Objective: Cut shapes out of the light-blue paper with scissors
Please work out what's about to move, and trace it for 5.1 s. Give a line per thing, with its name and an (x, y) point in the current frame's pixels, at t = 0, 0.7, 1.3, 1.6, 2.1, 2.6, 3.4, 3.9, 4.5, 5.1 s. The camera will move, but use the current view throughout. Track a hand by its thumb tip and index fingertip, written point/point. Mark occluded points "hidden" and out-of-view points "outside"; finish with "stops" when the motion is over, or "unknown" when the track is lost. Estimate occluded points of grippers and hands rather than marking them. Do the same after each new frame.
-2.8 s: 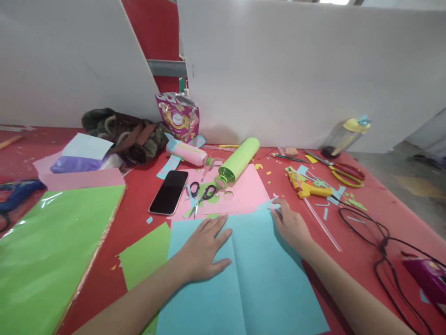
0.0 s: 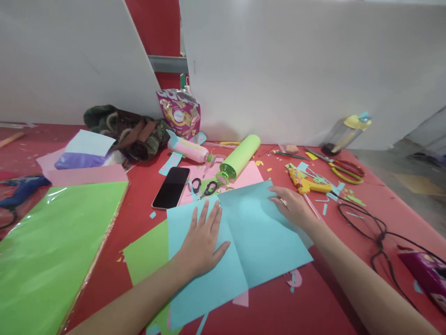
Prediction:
light-blue paper sheet: (262, 233) (261, 234) (260, 232) (259, 231) (259, 231) (255, 222) (256, 223) (260, 223) (257, 222) (272, 193)
left hand: (228, 239)/(221, 209) (229, 248)/(220, 204) (230, 248)/(221, 207) (232, 255)/(224, 214) (236, 268)/(223, 213) (234, 267)/(223, 215) (234, 269)/(223, 215) (234, 269)/(223, 215) (235, 292)/(244, 239) (237, 291)/(248, 243)
right hand: (271, 199)/(266, 193) (269, 205)/(266, 200) (274, 206)/(273, 199) (277, 217)/(274, 210) (279, 219)/(277, 211) (279, 222)/(282, 212) (283, 227)/(285, 222) (288, 231)/(293, 226) (293, 234)/(295, 230) (318, 210)/(307, 209)

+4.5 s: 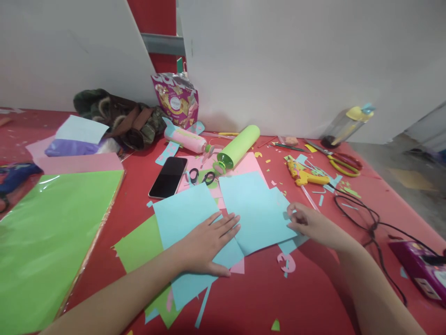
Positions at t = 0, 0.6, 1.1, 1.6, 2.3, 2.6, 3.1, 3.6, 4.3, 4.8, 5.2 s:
light-blue paper sheet: (254, 212) (270, 183) (266, 213) (252, 216) (225, 216) (223, 219) (231, 227) (236, 235) stops
light-blue paper sheet: (194, 242) (196, 241) (203, 255) stops
left hand: (231, 277)/(241, 228) (233, 275)/(245, 232) (211, 211)/(226, 199) (224, 216)/(223, 212) (225, 236)/(233, 216) (221, 227)/(228, 216) (231, 226)/(234, 216) (220, 217)/(211, 230) (220, 219)/(210, 232) stops
right hand: (289, 224)/(292, 220) (316, 200)/(305, 199) (309, 203)/(303, 204) (315, 197)/(300, 202) (233, 258)/(230, 214) (230, 256)/(226, 218) (242, 222)/(251, 196) (239, 225)/(244, 204) stops

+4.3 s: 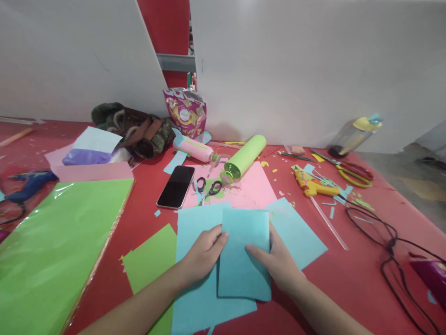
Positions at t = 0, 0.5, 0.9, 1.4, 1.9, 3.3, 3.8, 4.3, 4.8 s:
light-blue paper sheet: (245, 253) (245, 253) (246, 254) (247, 253) (248, 252) (254, 219) (277, 203) (274, 213) (264, 214)
left hand: (228, 232)/(219, 245) (228, 232)/(217, 247) (228, 233)/(218, 248) (229, 231)/(217, 247) (227, 230)/(217, 244) (221, 219)/(215, 223) (220, 223)/(219, 224) (206, 210)/(207, 204) (212, 192)/(209, 187)

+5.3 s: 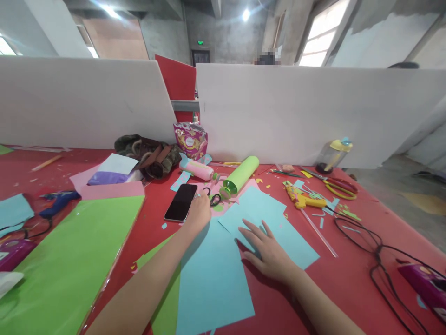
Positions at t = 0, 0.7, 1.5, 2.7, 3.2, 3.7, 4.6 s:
light-blue paper sheet: (254, 216) (263, 216) (263, 216) (260, 216) (250, 200) (228, 165) (236, 175)
black-handled scissors: (210, 200) (240, 220) (254, 240) (264, 226) (265, 226) (257, 232) (253, 231)
left hand: (213, 204)/(209, 197) (226, 211)/(233, 217) (252, 230)/(250, 236) (238, 231)/(243, 218) (231, 223)/(244, 211) (221, 197)/(220, 177) (227, 210)/(230, 183)
right hand: (246, 249)/(238, 229) (261, 229)/(253, 232) (249, 246)/(255, 236) (262, 232)/(265, 230) (266, 235)/(265, 232) (258, 241)/(258, 243) (258, 242)/(254, 243)

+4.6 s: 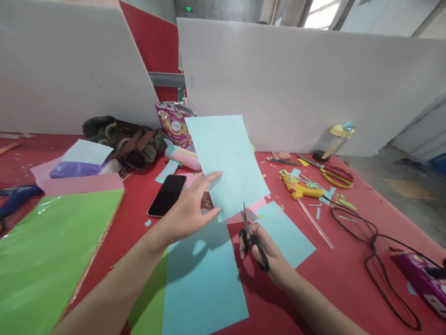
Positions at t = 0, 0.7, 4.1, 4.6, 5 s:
light-blue paper sheet: (229, 166) (239, 189) (246, 191) stops
left hand: (218, 206)/(221, 174) (222, 210)/(225, 175) (222, 222)/(231, 187) stops

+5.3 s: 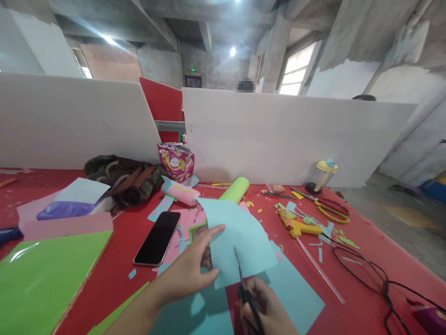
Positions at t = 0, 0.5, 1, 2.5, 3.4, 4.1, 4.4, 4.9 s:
light-blue paper sheet: (237, 240) (231, 238) (239, 249) (241, 245) (242, 247) (245, 247) (244, 247) (248, 252)
black-handled scissors: (244, 288) (244, 295) (249, 289) (248, 292) (250, 289) (254, 288) stops
left hand: (214, 272)/(224, 228) (210, 273)/(224, 229) (218, 288)/(232, 237) (223, 290)/(232, 236) (224, 298)/(235, 239) (229, 308)/(235, 240) (228, 306)/(235, 240) (228, 310)/(238, 242)
right hand: (246, 304)/(248, 302) (255, 296)/(246, 317) (255, 298)/(248, 305) (246, 295)/(251, 295) (243, 292)/(252, 295) (255, 289)/(252, 293) stops

